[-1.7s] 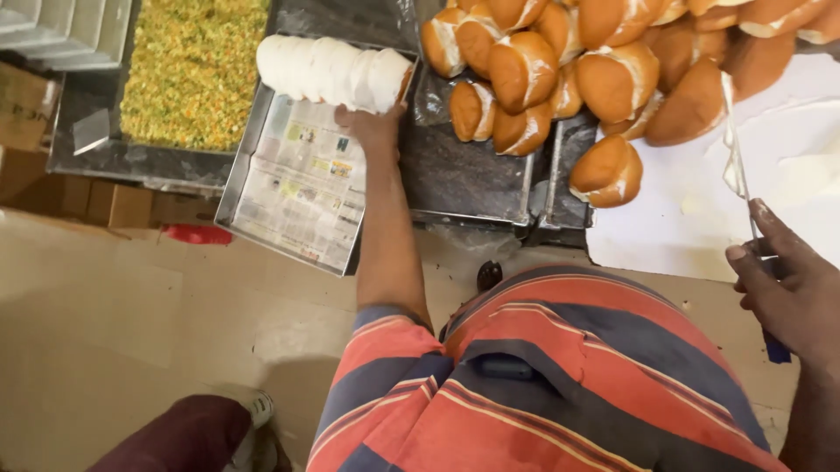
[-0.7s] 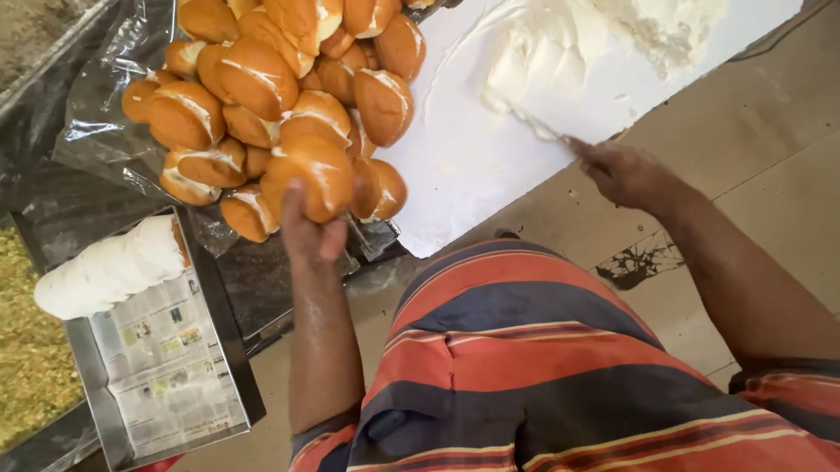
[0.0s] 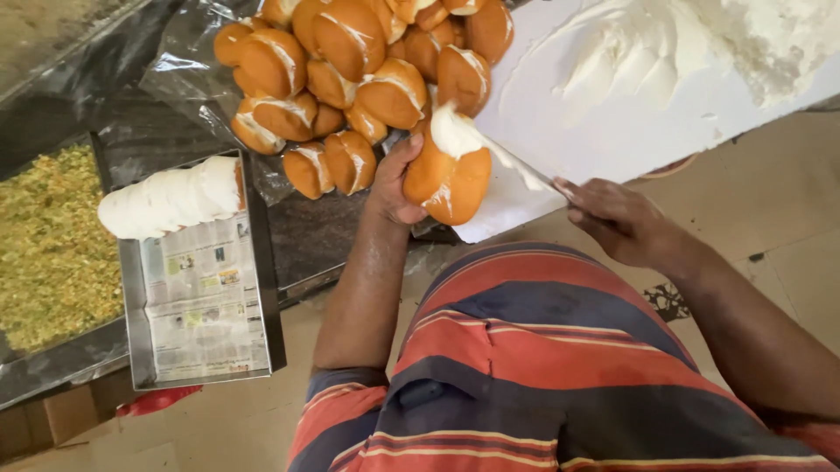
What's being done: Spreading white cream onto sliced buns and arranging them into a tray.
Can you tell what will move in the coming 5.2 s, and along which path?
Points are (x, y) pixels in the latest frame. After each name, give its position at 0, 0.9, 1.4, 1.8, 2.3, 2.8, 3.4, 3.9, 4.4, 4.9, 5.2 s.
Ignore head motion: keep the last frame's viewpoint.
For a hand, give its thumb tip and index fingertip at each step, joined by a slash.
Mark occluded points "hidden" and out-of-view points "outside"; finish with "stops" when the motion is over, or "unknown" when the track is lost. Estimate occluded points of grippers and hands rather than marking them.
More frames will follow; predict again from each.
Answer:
blue-handled metal spatula: (551, 185) (571, 185) (715, 51) (707, 52) (663, 53) (598, 74) (581, 116) (535, 100) (559, 114) (548, 96) (515, 112)
sliced cream bun: (448, 173) (477, 94) (567, 56) (580, 69) (553, 70) (540, 118) (464, 82) (446, 84) (414, 88) (443, 114) (457, 120)
left hand: (418, 137)/(451, 127) (452, 56)/(477, 58) (566, 7)/(595, 8) (571, 29)/(607, 25) (553, 46)/(577, 31) (506, 84)/(538, 80) (420, 64)/(445, 55) (411, 101)/(433, 78) (397, 121)/(414, 91) (477, 154)/(441, 111) (499, 149)/(413, 85)
right hand: (575, 221)/(559, 185) (621, 221)/(583, 182) (692, 135)/(710, 60) (697, 132)/(711, 66) (658, 135)/(679, 69) (601, 139)/(610, 76) (616, 154)/(585, 126) (555, 159)/(543, 111) (577, 167)/(568, 109) (557, 149)/(551, 84) (530, 170)/(515, 109)

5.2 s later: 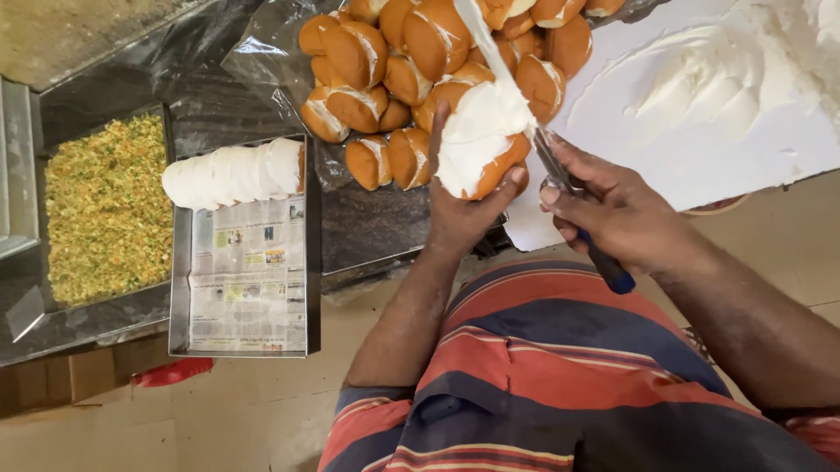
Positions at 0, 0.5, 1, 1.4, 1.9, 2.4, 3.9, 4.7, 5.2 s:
blue-handled metal spatula: (541, 142) (484, 227) (521, 141) (515, 106) (542, 131) (485, 166) (554, 85) (648, 133) (741, 138)
sliced cream bun: (483, 142) (442, 128) (455, 160) (462, 160) (428, 155) (380, 150) (209, 227) (200, 214) (200, 214)
sliced cream bun: (411, 157) (411, 157) (411, 157) (411, 157) (411, 157) (411, 157) (411, 157) (411, 157) (461, 121)
left hand: (520, 176)/(445, 105) (477, 149)/(397, 103) (418, 141)/(447, 129) (423, 150)/(470, 135) (399, 151)/(426, 136) (365, 166)/(391, 140) (241, 219)/(220, 234) (386, 140)/(379, 135) (440, 150)/(406, 128)
right hand: (547, 200)/(541, 138) (540, 264)/(493, 217) (553, 186)/(526, 145) (524, 161)/(516, 113) (573, 168)/(551, 135) (517, 194)/(491, 170) (602, 149)/(625, 160) (640, 175)/(654, 125) (744, 181)/(748, 139)

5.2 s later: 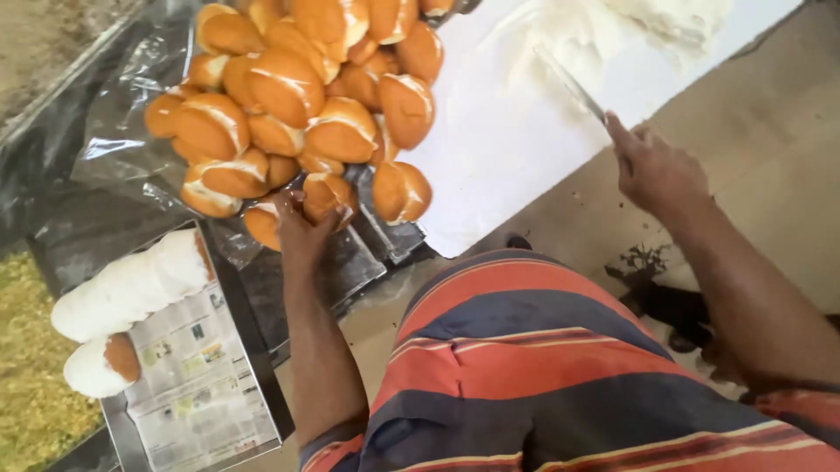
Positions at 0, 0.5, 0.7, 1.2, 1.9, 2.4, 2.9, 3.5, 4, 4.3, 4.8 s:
blue-handled metal spatula: (601, 115) (567, 169) (540, 182) (562, 178) (502, 213) (462, 145) (489, 156) (445, 159) (457, 185) (456, 145) (402, 187)
sliced cream bun: (328, 199) (328, 204) (403, 187) (383, 175) (382, 158) (393, 159) (372, 158) (342, 153) (335, 183) (366, 193) (366, 189)
left hand: (341, 208)/(301, 197) (313, 207)/(320, 181) (378, 168)/(400, 146) (360, 139)/(392, 129) (359, 122)/(390, 118) (365, 132)/(405, 123) (346, 131)/(369, 121) (331, 159)/(353, 129) (370, 193)/(364, 160) (411, 212)/(384, 177) (426, 199)/(343, 160)
right hand: (618, 153)/(608, 114) (592, 187)/(571, 161) (572, 225)/(549, 182) (601, 216)/(572, 199) (547, 225)/(509, 210) (488, 188)/(470, 147) (524, 189)/(497, 159) (477, 208)/(455, 165) (494, 234)/(467, 190) (482, 196)/(461, 151) (443, 245)/(412, 191)

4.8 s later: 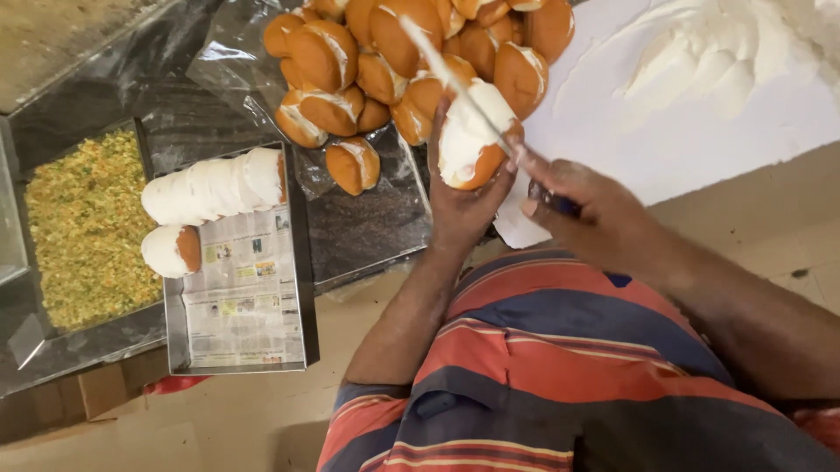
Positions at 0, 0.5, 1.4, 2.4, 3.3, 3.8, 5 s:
blue-handled metal spatula: (505, 147) (523, 153) (487, 136) (370, 184) (497, 153) (567, 141) (643, 184)
sliced cream bun: (478, 136) (436, 147) (399, 149) (294, 228) (213, 248) (196, 240) (196, 240)
sliced cream bun: (352, 165) (352, 165) (352, 165) (352, 165) (352, 165) (352, 165) (459, 140)
left hand: (513, 171)/(444, 110) (410, 141)/(419, 125) (380, 141)/(405, 123) (376, 220)/(300, 193) (242, 242)/(220, 261) (260, 208)/(228, 219) (446, 134)/(458, 113)
right hand: (528, 217)/(516, 152) (558, 210)/(533, 168) (528, 178)/(506, 154) (412, 231)/(389, 190) (519, 195)/(508, 166) (578, 187)/(570, 136) (661, 209)/(651, 180)

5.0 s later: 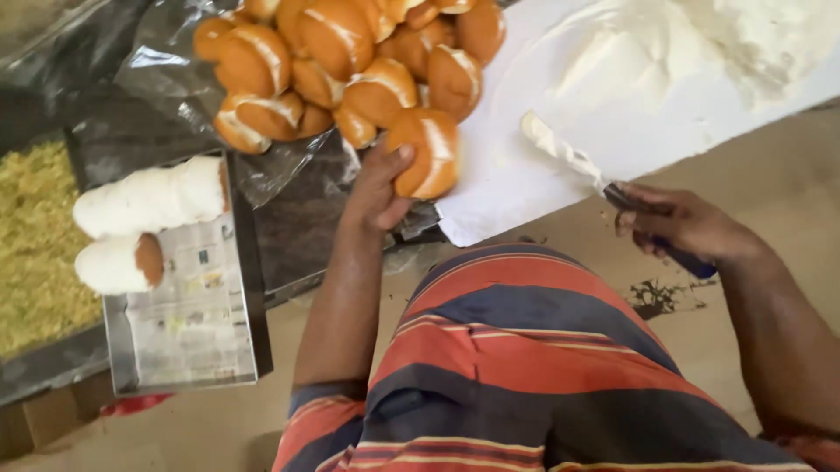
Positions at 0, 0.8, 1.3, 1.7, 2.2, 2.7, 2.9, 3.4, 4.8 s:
blue-handled metal spatula: (606, 189) (559, 145) (527, 200) (684, 126) (570, 142) (572, 145) (549, 132) (533, 119) (527, 116)
sliced cream bun: (421, 153) (441, 154) (430, 116) (427, 98) (456, 100) (430, 104) (435, 102) (420, 73) (438, 105)
left hand: (407, 147)/(419, 123) (411, 117)/(438, 108) (391, 81)/(415, 81) (383, 73)/(405, 63) (415, 81)/(462, 80) (392, 84)/(438, 82) (395, 77)/(425, 70) (388, 89)/(411, 68) (477, 145)/(396, 71)
right hand: (624, 214)/(614, 185) (605, 188)/(569, 156) (571, 219)/(539, 202) (697, 158)/(692, 126) (579, 198)/(573, 135) (585, 183)/(569, 154) (577, 172)/(556, 131) (547, 178)/(541, 124) (553, 169)/(535, 112)

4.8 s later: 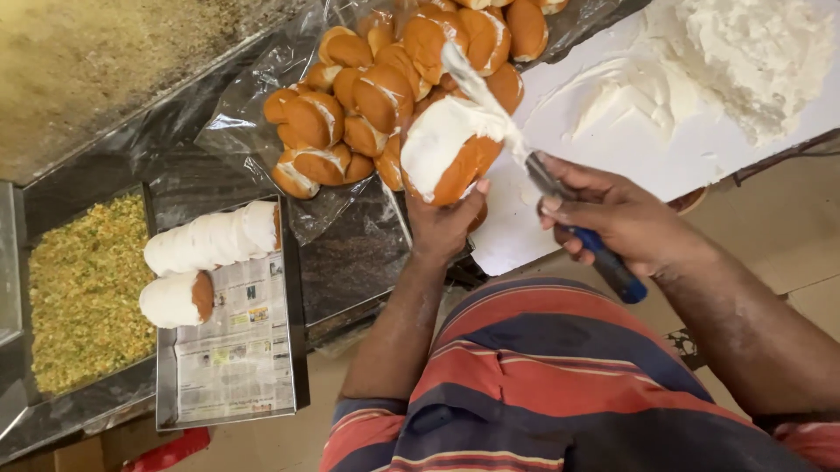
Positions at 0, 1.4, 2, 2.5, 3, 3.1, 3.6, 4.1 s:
blue-handled metal spatula: (529, 160) (506, 167) (516, 218) (492, 170) (506, 162) (492, 167) (486, 166) (448, 190)
sliced cream bun: (450, 151) (453, 220) (435, 175) (424, 167) (412, 159) (402, 156) (387, 166) (382, 199)
left hand: (486, 184)/(417, 125) (415, 204)/(456, 179) (392, 168)/(424, 157) (386, 169)/(417, 149) (385, 170)/(402, 150) (384, 174)/(400, 154) (362, 198)/(385, 163) (417, 222)/(388, 194)
right hand: (553, 204)/(537, 157) (550, 197)/(518, 184) (558, 239)/(522, 220) (518, 213)/(502, 188) (547, 202)/(515, 162) (535, 209)/(503, 174) (513, 207)/(490, 173) (472, 237)/(451, 188)

